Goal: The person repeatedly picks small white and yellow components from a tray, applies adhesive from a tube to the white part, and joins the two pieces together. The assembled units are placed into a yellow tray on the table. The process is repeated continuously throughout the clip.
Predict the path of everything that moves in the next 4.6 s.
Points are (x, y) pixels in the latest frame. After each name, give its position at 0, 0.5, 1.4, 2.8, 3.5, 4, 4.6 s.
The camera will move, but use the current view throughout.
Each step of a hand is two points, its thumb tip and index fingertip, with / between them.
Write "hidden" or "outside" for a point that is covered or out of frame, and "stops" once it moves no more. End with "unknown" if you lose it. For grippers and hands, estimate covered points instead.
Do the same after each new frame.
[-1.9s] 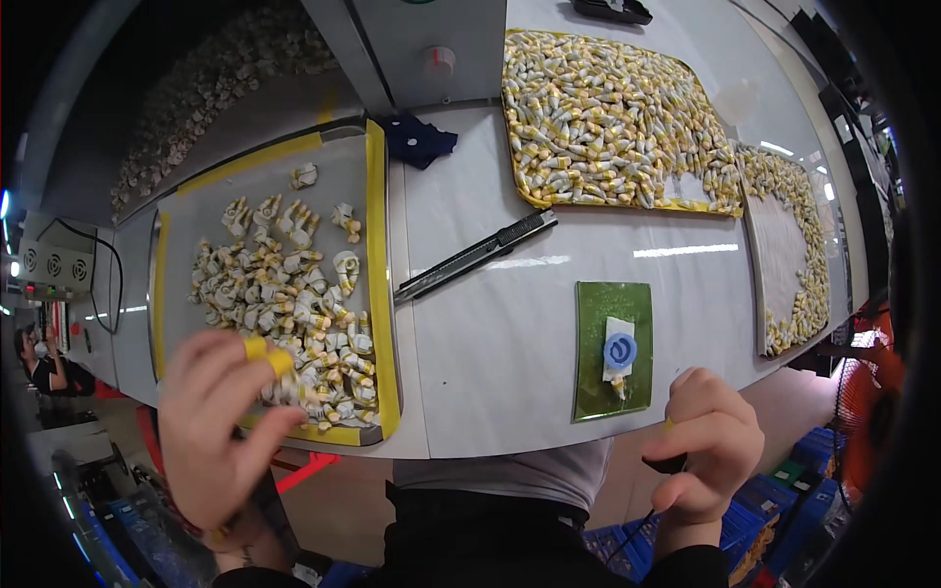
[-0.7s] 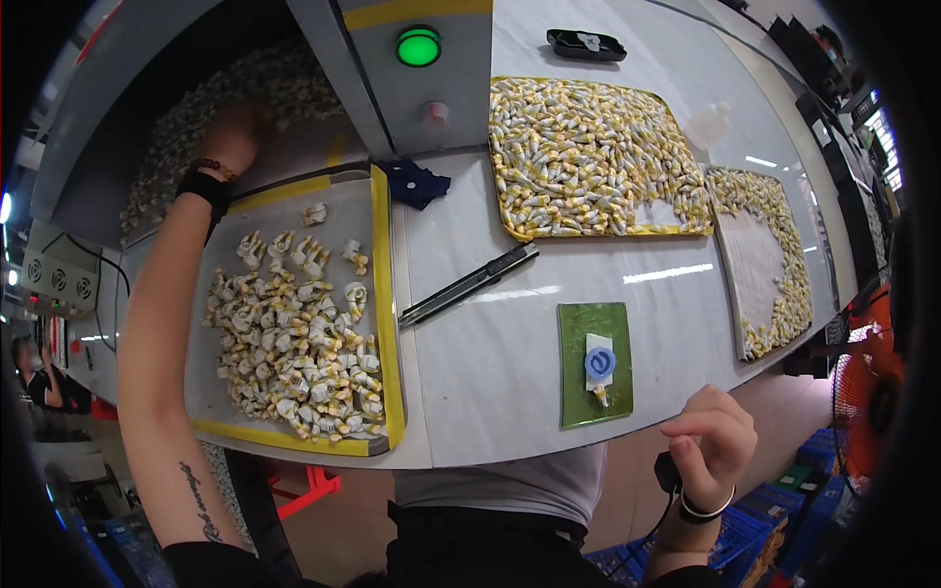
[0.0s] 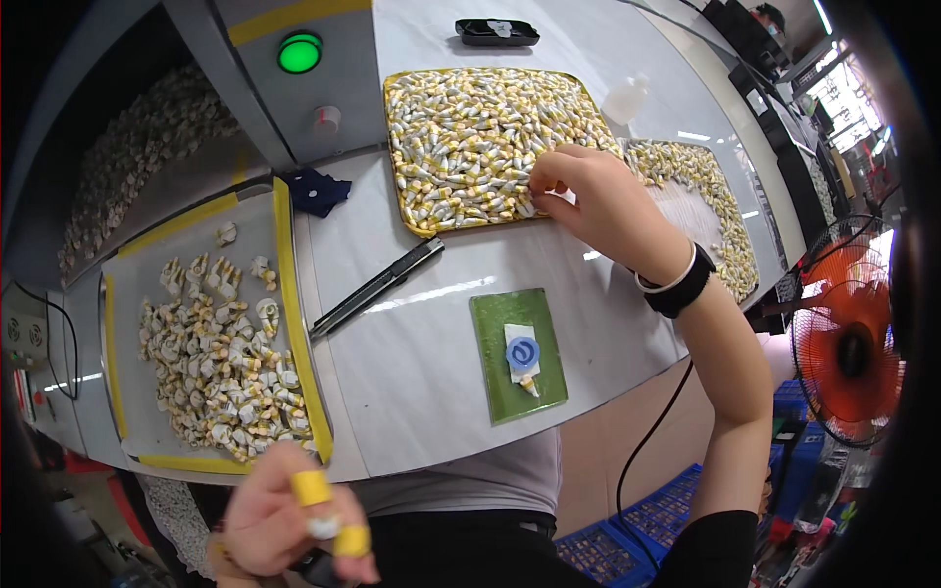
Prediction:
white and yellow toy body: (324, 526) (404, 469) (438, 476) (473, 497) (429, 500) (426, 501) (410, 501)
small white and yellow toy limb: hidden hidden (522, 376) (491, 502) (447, 514) (445, 515) (432, 516)
small white and yellow toy limb: hidden hidden hidden hidden hidden (693, 262) (519, 367)
left hand: (279, 499)/(301, 508) (388, 489)/(410, 445) (418, 489)/(449, 457) (480, 527)/(481, 472) (442, 525)/(433, 473) (440, 527)/(433, 474) (421, 530)/(411, 474)
right hand: (546, 194)/(548, 186) (582, 202)/(576, 196) (559, 374)/(540, 358) (515, 492)/(504, 491) (722, 242)/(721, 221) (694, 263)/(697, 256) (554, 370)/(546, 357)

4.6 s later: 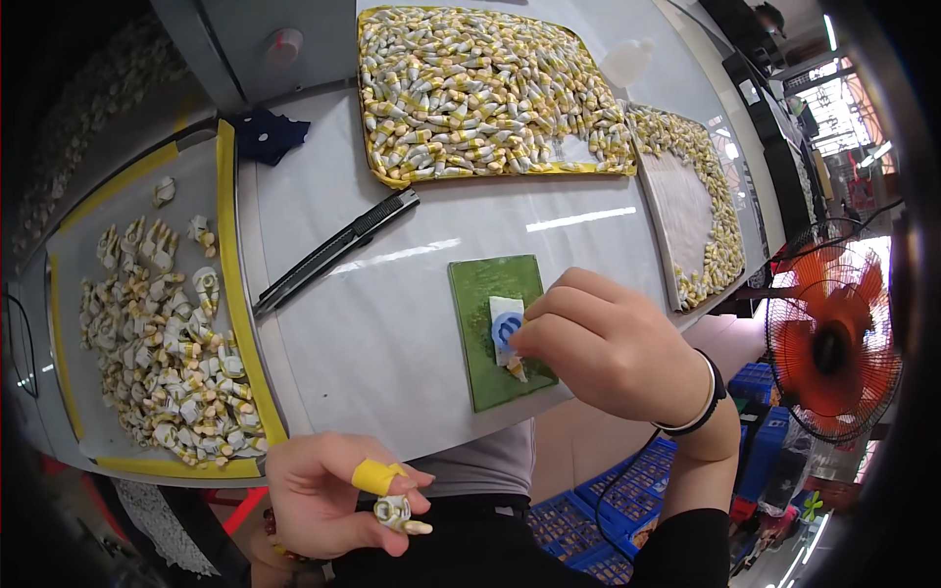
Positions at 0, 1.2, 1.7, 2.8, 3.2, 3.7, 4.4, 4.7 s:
white and yellow toy body: (391, 512) (461, 517) (467, 510) (251, 520) hidden hidden hidden hidden
small white and yellow toy limb: (418, 528) (491, 528) (501, 520) (279, 539) hidden hidden hidden hidden
small white and yellow toy limb: (509, 347) (477, 504) (489, 494) hidden hidden hidden hidden hidden
white and yellow toy body: hidden hidden hidden hidden hidden (26, 198) (352, 490) (364, 481)
left hand: (407, 546)/(389, 478) (472, 518)/(456, 506) (485, 505)/(468, 475) (308, 534)/(284, 494) (120, 131)/(120, 98) unknown
right hand: (548, 352)/(542, 337) (473, 497)/(506, 500) (478, 495)/(517, 495) (494, 542)/(495, 509) (532, 502)/(549, 475) (662, 269)/(669, 254) (550, 152)/(552, 145) (598, 188)/(592, 178)

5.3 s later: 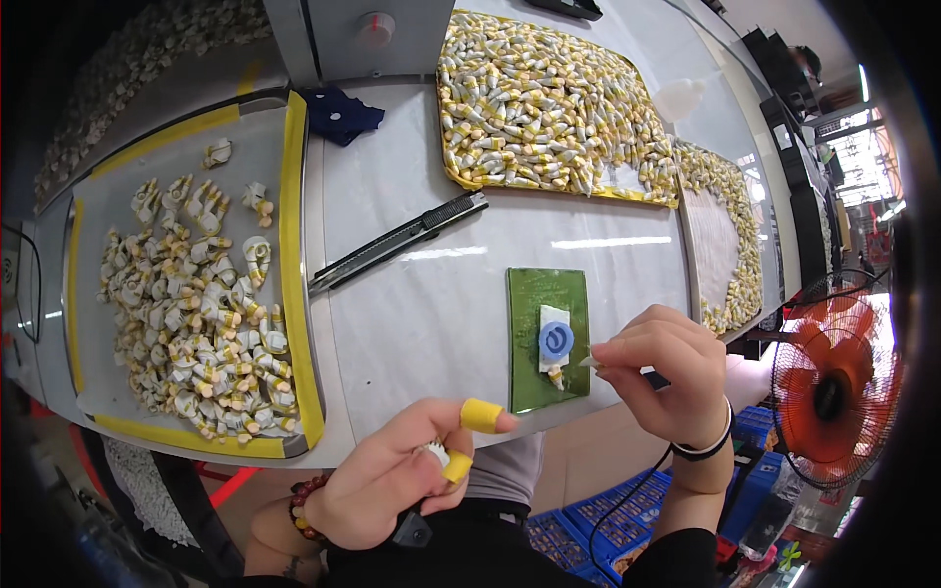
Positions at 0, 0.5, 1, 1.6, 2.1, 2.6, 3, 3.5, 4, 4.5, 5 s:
white and yellow toy body: (435, 454) (419, 425) (425, 457) (483, 488) (494, 506) (493, 501) (463, 505) (424, 494) (448, 497) (448, 498) (472, 508)
small white and yellow toy limb: (588, 362) (570, 334) (561, 361) (517, 487) (518, 500) (519, 512) (483, 523) (433, 514) (459, 517) (467, 515) (504, 523)
small white and yellow toy limb: hidden hidden hidden hidden hidden hidden hidden hidden (607, 349) (545, 355) (571, 377)
left hand: (437, 446)/(480, 442) (396, 441)/(446, 410) (401, 484)/(450, 430) (460, 490)/(497, 472) (473, 499)/(501, 494) (501, 524)/(503, 473) (486, 530)/(486, 480) (420, 523)/(434, 465) (443, 531)/(464, 469) (452, 534)/(453, 466) (497, 534)/(473, 485)
right hand: (602, 368)/(602, 353) (596, 348)/(593, 331) (596, 368)/(583, 350) (555, 483)/(540, 473) (527, 484)/(515, 481) (553, 500)/(542, 496) (726, 417)/(738, 409) (736, 284)/(735, 277) (629, 353)/(630, 336) (580, 372)/(573, 357) (590, 400)/(588, 382)

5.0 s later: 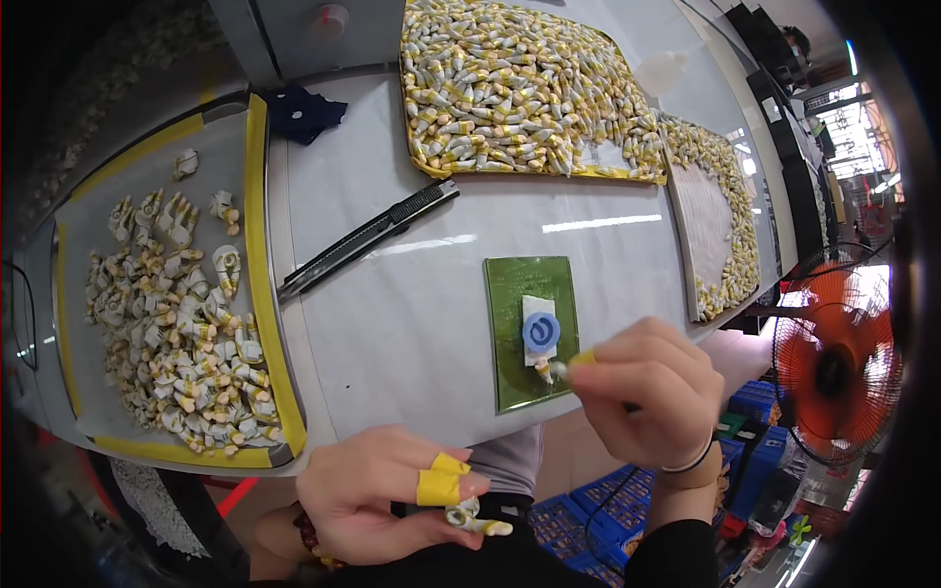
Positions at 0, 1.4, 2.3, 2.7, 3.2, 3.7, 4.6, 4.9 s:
white and yellow toy body: (462, 513) (469, 494) (243, 487) hidden hidden hidden hidden hidden
small white and yellow toy limb: (496, 528) (463, 504) (265, 504) hidden hidden hidden hidden hidden
small white and yellow toy limb: (560, 370) (488, 507) hidden hidden hidden hidden hidden hidden
white and yellow toy body: hidden hidden hidden hidden hidden (106, 327) (455, 503) (459, 495)
left hand: (490, 538)/(460, 490) (490, 521)/(472, 472) (257, 505)/(233, 466) (149, 73)/(153, 49) (163, 90)/(164, 74) (111, 396)/(101, 300) (436, 536)/(466, 481) (440, 521)/(464, 467)
right hand: (583, 393)/(578, 376) (521, 498)/(527, 487) (563, 539)/(576, 495) (580, 500)/(602, 468) (669, 426)/(682, 410) (680, 213)/(683, 196) (597, 344)/(584, 327) (588, 344)/(576, 321)

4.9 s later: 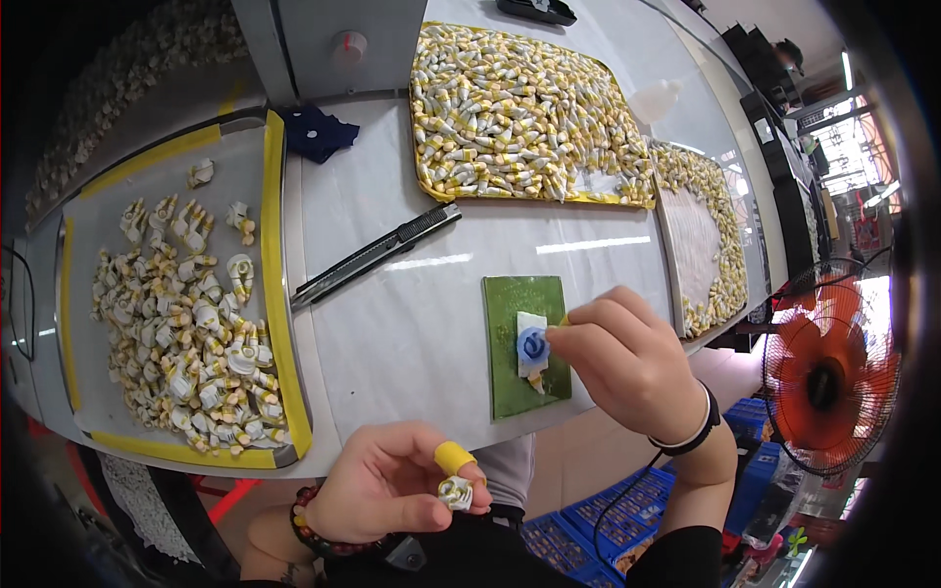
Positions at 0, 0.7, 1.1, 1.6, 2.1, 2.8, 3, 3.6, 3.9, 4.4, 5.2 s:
white and yellow toy body: (456, 494) (469, 478) (485, 502) (495, 489) (462, 506) (427, 480) (428, 476) (432, 496) (441, 507) (477, 515) (483, 506)
small white and yellow toy limb: (543, 335) hidden hidden (511, 500) (487, 521) (437, 490) (437, 486) (454, 512) (472, 521) (504, 530) (502, 517)
small white and yellow toy limb: hidden hidden hidden hidden hidden hidden hidden (530, 339) (529, 361) (504, 502) (499, 491)
left hand: (438, 516)/(460, 469) (445, 474)/(479, 463) (461, 485)/(485, 490) (490, 518)/(494, 465) (479, 533)/(469, 482) (404, 493)/(435, 450) (406, 496)/(432, 449) (439, 523)/(426, 464) (474, 546)/(437, 477) (489, 531)/(483, 492) (500, 506)/(476, 472)
right hand: (576, 358)/(565, 336) (572, 422)/(559, 401) (525, 484)/(509, 486) (541, 496)/(521, 483) (642, 497)/(639, 488) (726, 247)/(726, 236) (689, 297)/(686, 277) (559, 364)/(564, 346) (564, 377)/(562, 358) (511, 499)/(526, 495) (499, 490)/(513, 484)

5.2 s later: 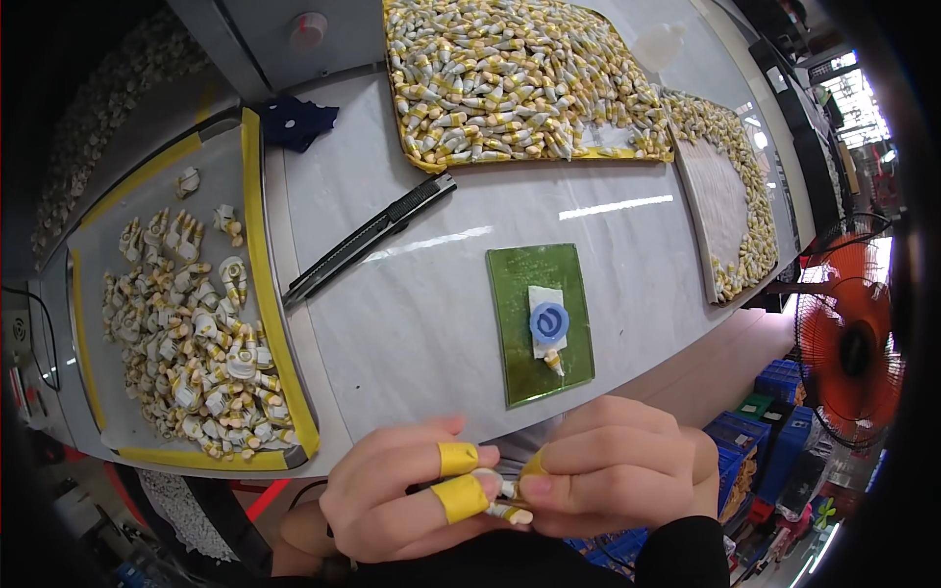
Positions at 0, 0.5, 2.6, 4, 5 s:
small white and yellow toy limb: (518, 516) (480, 503) hidden hidden hidden
small white and yellow toy limb: (512, 490) (497, 520) hidden hidden hidden
white and yellow toy body: hidden hidden (370, 509) (475, 486) (454, 443)
small white and yellow toy limb: hidden hidden hidden (558, 366) (513, 471)
left hand: (518, 502)/(486, 469) (482, 520)/(488, 478) (344, 501)/(388, 499) (443, 486)/(501, 469) (463, 439)/(503, 454)
right hand: (514, 486)/(524, 484) (511, 516)/(512, 500) (651, 143)/(651, 133) (597, 373)/(582, 360) (613, 352)/(618, 347)

